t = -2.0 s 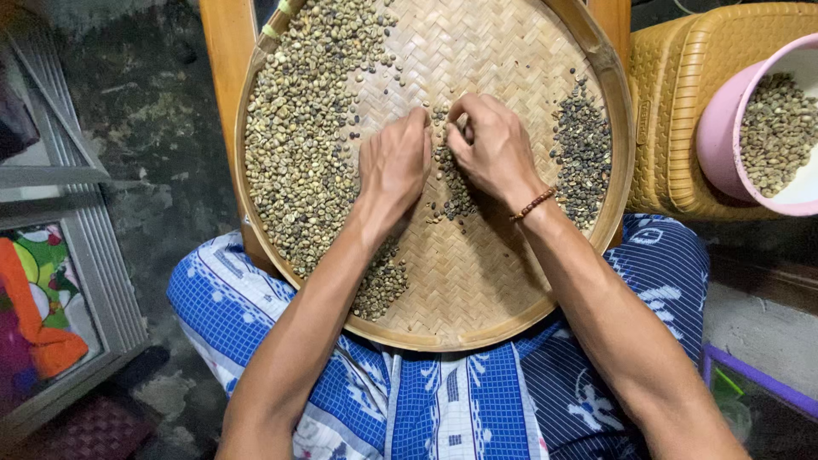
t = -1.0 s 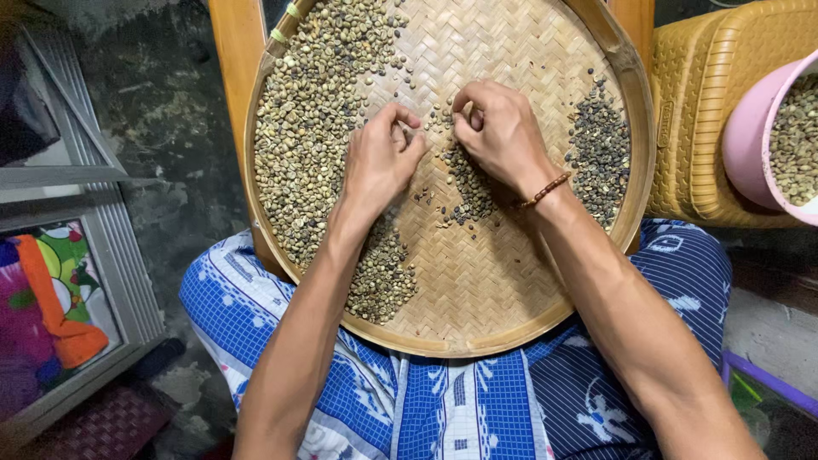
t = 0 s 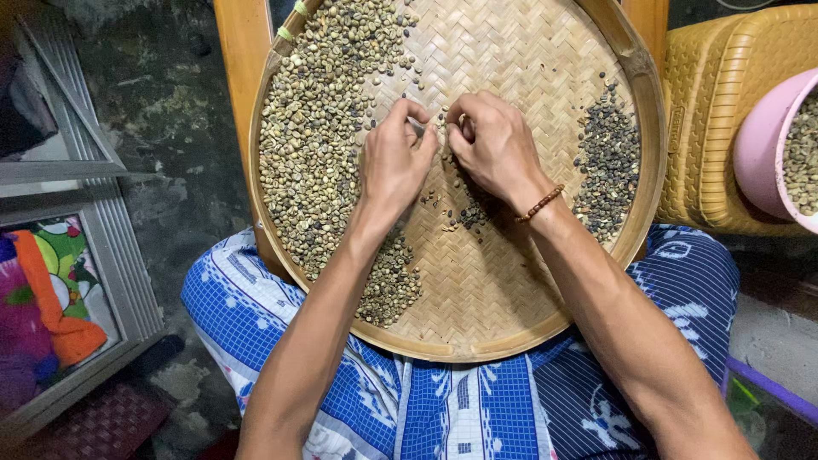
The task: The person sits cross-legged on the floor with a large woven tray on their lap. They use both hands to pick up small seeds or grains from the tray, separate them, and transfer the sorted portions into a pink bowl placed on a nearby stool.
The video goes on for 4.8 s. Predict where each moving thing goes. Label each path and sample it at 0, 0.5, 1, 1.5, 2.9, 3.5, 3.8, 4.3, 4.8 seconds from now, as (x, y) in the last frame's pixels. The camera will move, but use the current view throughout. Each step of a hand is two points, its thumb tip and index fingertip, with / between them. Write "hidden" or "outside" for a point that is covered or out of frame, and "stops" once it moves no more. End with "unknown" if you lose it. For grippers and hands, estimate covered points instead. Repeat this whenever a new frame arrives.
handful of green coffee beans: (467, 126) (460, 132) (486, 118) hidden (494, 147) (513, 162) (487, 149) (486, 150) hidden
handful of green coffee beans: (399, 140) (396, 129) hidden hidden (430, 113) hidden hidden hidden hidden
left hand: (429, 129)/(424, 120) (425, 117)/(425, 117) (439, 136)/(435, 130) (415, 114)/(419, 123) (457, 101)/(454, 106) (447, 154)/(448, 154) (444, 152)/(442, 153) (439, 169)/(438, 157) (440, 169)/(433, 177)
right hand: (456, 124)/(461, 123) (452, 131)/(458, 129) (469, 122)/(469, 117) (484, 105)/(490, 108) (482, 157)/(482, 154) (504, 133)/(506, 135) (475, 156)/(474, 150) (472, 163)/(480, 155) (511, 158)/(518, 157)

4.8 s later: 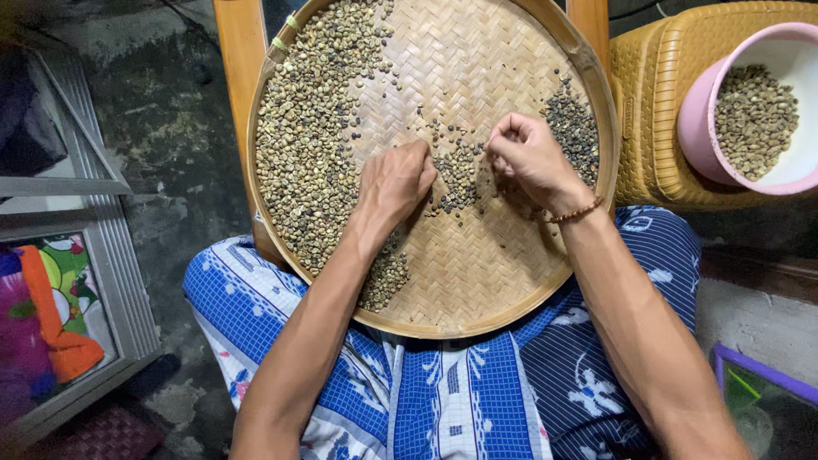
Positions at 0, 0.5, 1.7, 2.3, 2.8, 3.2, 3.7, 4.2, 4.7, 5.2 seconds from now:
left hand: (422, 158)/(417, 166) (404, 122)/(424, 150) outside (462, 155)/(465, 139) (445, 169)/(444, 158) (452, 155)/(451, 147) (460, 149)/(455, 144) (447, 127)/(448, 125) (450, 136)/(450, 136) (442, 145)/(439, 141)
right hand: (486, 142)/(491, 141) (472, 179)/(477, 178) outside (497, 164)/(490, 140) (488, 164)/(488, 157) (468, 174)/(479, 168) (497, 143)/(499, 137) (479, 159)/(483, 156) (475, 144)/(478, 137) (488, 127)/(490, 124)

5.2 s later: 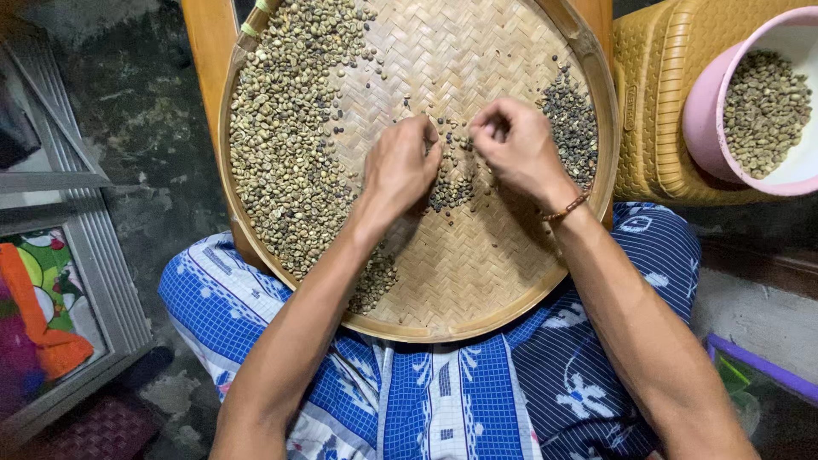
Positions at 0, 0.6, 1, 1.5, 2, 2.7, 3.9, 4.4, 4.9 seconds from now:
handful of green coffee beans: (498, 132) (494, 136) (491, 139) (485, 151) (472, 149) (491, 132) (461, 161) (459, 157) (506, 130)
left hand: (431, 148)/(427, 145) (418, 117)/(419, 124) (435, 134)/(436, 137) (413, 123)/(411, 131) (416, 142)/(417, 144) (421, 154)/(421, 163) (420, 141)/(420, 140) (411, 153)/(417, 144) (426, 153)/(425, 151)
right hand: (478, 129)/(480, 126) (464, 145)/(470, 143) (476, 142)/(479, 137) (470, 153)/(478, 152) (459, 152)/(464, 152) (476, 137)/(480, 132) (452, 160)/(457, 155) (449, 156)/(460, 152) (482, 135)/(485, 130)

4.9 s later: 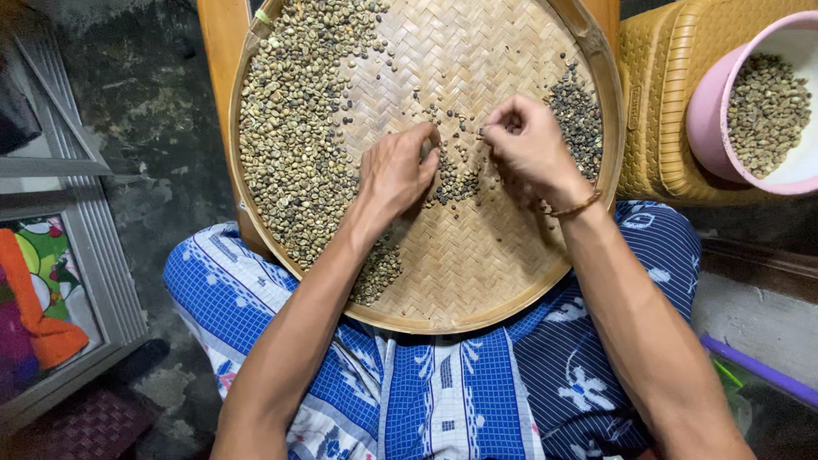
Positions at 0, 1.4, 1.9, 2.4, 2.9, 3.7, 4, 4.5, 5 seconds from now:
handful of green coffee beans: (513, 125) (479, 152) (495, 139) (486, 136) hidden hidden hidden (472, 157) hidden
left hand: (431, 147)/(430, 145) (429, 122)/(434, 130) (443, 162)/(441, 168) (419, 138)/(421, 149) (426, 163)/(427, 161) (394, 122)/(403, 128) (423, 152)/(417, 146) (402, 137)/(405, 137) (418, 173)/(414, 175)
right hand: (488, 130)/(491, 125) (468, 159)/(476, 155) (479, 141)/(483, 136) (471, 142)/(477, 144) (462, 166)/(471, 164) (452, 165)/(457, 163) (462, 156)/(470, 156) (457, 164)/(463, 165) (449, 177)/(458, 169)

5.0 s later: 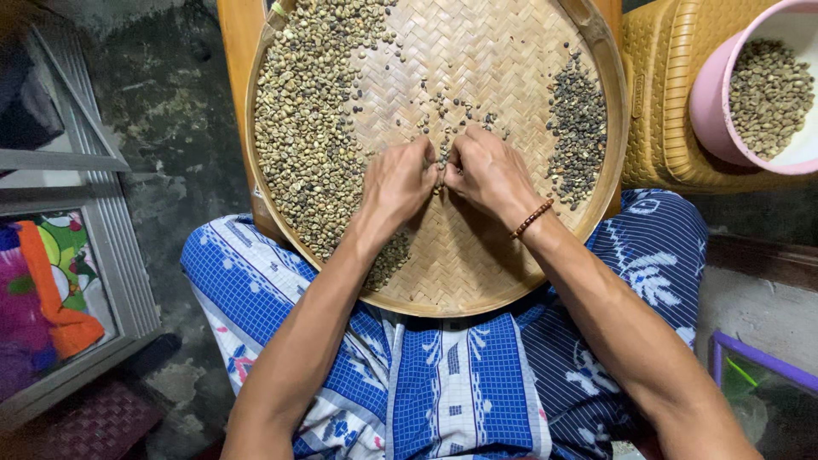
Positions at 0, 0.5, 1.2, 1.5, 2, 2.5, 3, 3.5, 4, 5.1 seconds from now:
handful of green coffee beans: hidden hidden hidden (478, 145) (485, 153) (482, 151) (670, 175) hidden hidden hidden
handful of green coffee beans: hidden hidden (406, 147) (397, 140) (411, 149) (424, 157) (596, 127) hidden hidden hidden
left hand: (424, 165)/(420, 166) (408, 127)/(408, 132) (427, 142)/(422, 145) (422, 133)/(420, 133) (436, 152)/(433, 155) (423, 131)/(440, 144) (620, 79)/(631, 99) outside (679, 50)/(673, 67) (463, 179)/(454, 177)
right hand: (455, 168)/(463, 160) (462, 159)/(470, 158) (446, 171)/(456, 168) (461, 152)/(464, 155) (477, 158)/(479, 156) (472, 160)/(478, 161) (659, 149)/(647, 153) outside (645, 155)/(642, 146) (504, 154)/(506, 155)

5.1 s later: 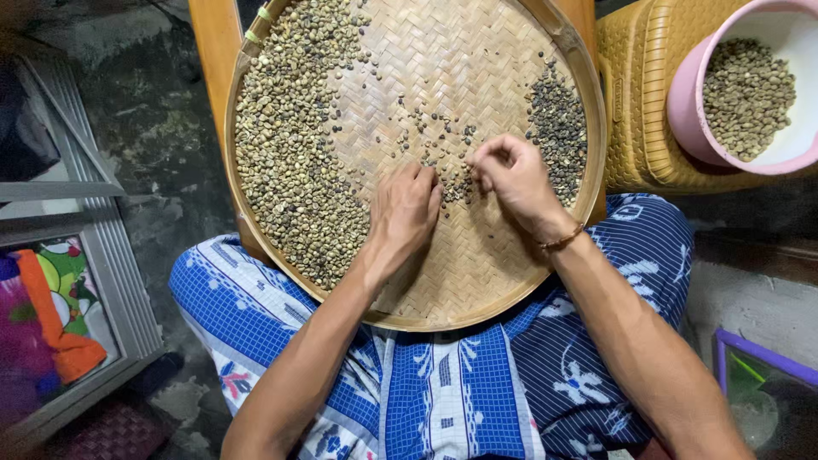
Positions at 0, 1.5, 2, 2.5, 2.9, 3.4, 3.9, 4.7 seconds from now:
handful of green coffee beans: hidden (457, 190) (493, 163) (482, 163) (484, 168) (496, 156) (490, 170) (501, 158)
left hand: (437, 185)/(428, 183) (409, 160)/(406, 154) (431, 174)/(429, 179) (414, 175)/(413, 169) (424, 176)/(421, 178) (424, 175)/(419, 173) (424, 167)/(419, 168) (457, 164)/(456, 164)
right hand: (474, 158)/(476, 158) (447, 190)/(457, 186) (477, 168)/(480, 165) (463, 169)/(467, 165) (467, 171)/(469, 169) (473, 165)/(477, 161) (477, 170)/(484, 168) (485, 162)/(485, 158)

